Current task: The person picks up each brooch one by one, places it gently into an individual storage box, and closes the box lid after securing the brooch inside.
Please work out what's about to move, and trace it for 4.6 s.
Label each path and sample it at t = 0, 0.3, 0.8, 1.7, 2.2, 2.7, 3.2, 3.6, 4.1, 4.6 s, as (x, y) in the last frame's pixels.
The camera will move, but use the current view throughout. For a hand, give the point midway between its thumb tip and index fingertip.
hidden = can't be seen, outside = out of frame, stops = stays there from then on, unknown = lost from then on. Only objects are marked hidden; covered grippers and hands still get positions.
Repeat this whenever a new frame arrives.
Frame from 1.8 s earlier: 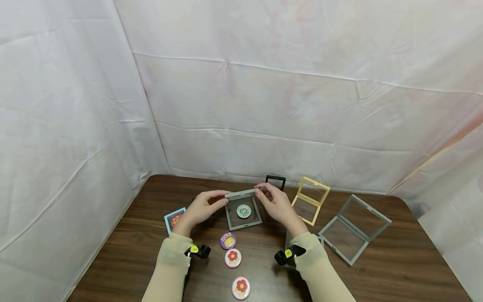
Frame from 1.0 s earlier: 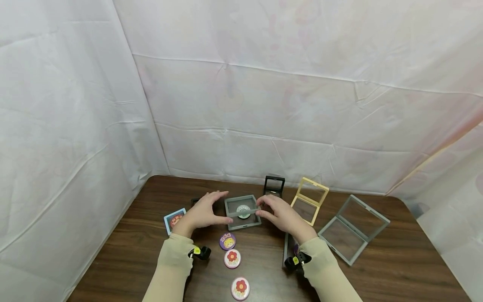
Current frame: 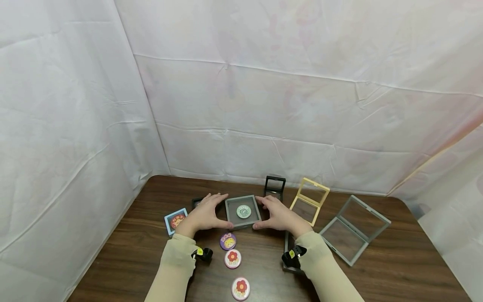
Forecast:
gray display box with green brooch: (243, 212) (243, 212) (243, 212) (243, 212) (243, 213) (243, 213) (241, 210) (238, 208) stops

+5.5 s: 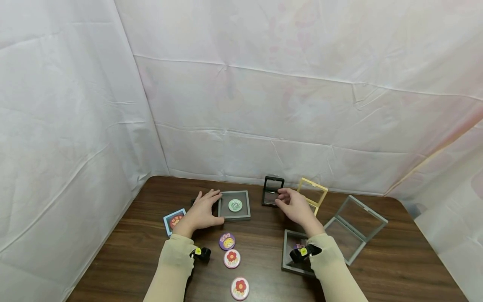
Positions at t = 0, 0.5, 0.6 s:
right hand: (277, 196) (284, 187) (283, 186)

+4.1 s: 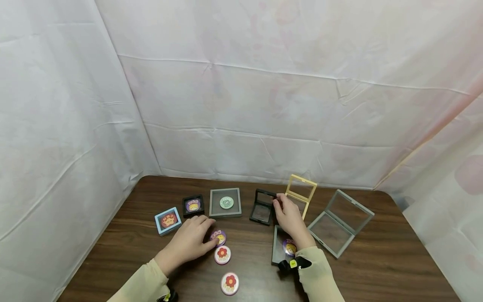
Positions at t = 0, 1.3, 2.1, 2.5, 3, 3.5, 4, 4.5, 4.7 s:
round purple paw brooch: (219, 237) (213, 234) (213, 235) (214, 233) (224, 225) (238, 217) (249, 215) (256, 214) (257, 214)
left hand: (214, 233) (210, 237) (212, 237) (213, 235) (225, 227) (238, 219) (249, 217) (257, 216) (258, 215)

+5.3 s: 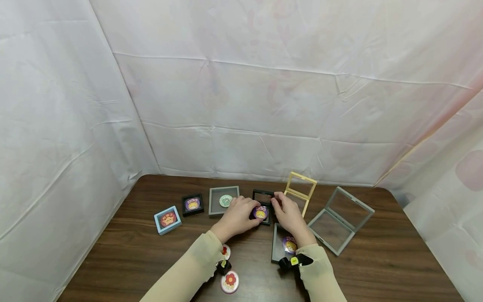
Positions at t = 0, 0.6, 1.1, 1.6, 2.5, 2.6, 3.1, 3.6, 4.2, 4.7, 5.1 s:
left hand: (260, 215) (259, 215) (261, 215) (261, 215) (259, 214) (259, 213) (252, 203) (253, 198) (254, 204) (253, 215) (253, 217)
right hand: (271, 198) (271, 198) (271, 198) (271, 198) (271, 199) (271, 199) (270, 199) (271, 199) (270, 206) (268, 216) (268, 218)

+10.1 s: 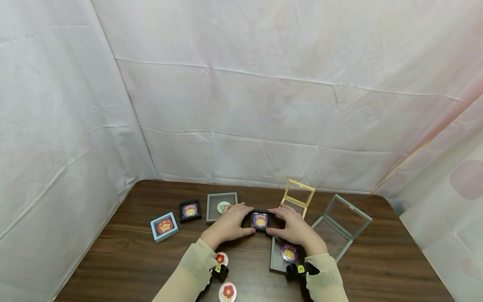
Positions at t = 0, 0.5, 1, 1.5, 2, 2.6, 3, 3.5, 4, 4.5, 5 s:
small black display box: (260, 221) (260, 222) (259, 219) (258, 212) stops
round purple paw brooch: (260, 221) (260, 222) (258, 218) (257, 211) stops
left hand: (253, 221) (254, 222) (253, 219) (251, 212) (252, 211) (252, 209) (250, 209) (244, 214) (226, 236) (220, 255) (220, 260)
right hand: (267, 222) (267, 223) (273, 216) (296, 208) (308, 206) (312, 201) (310, 200) (308, 200) (306, 201) stops

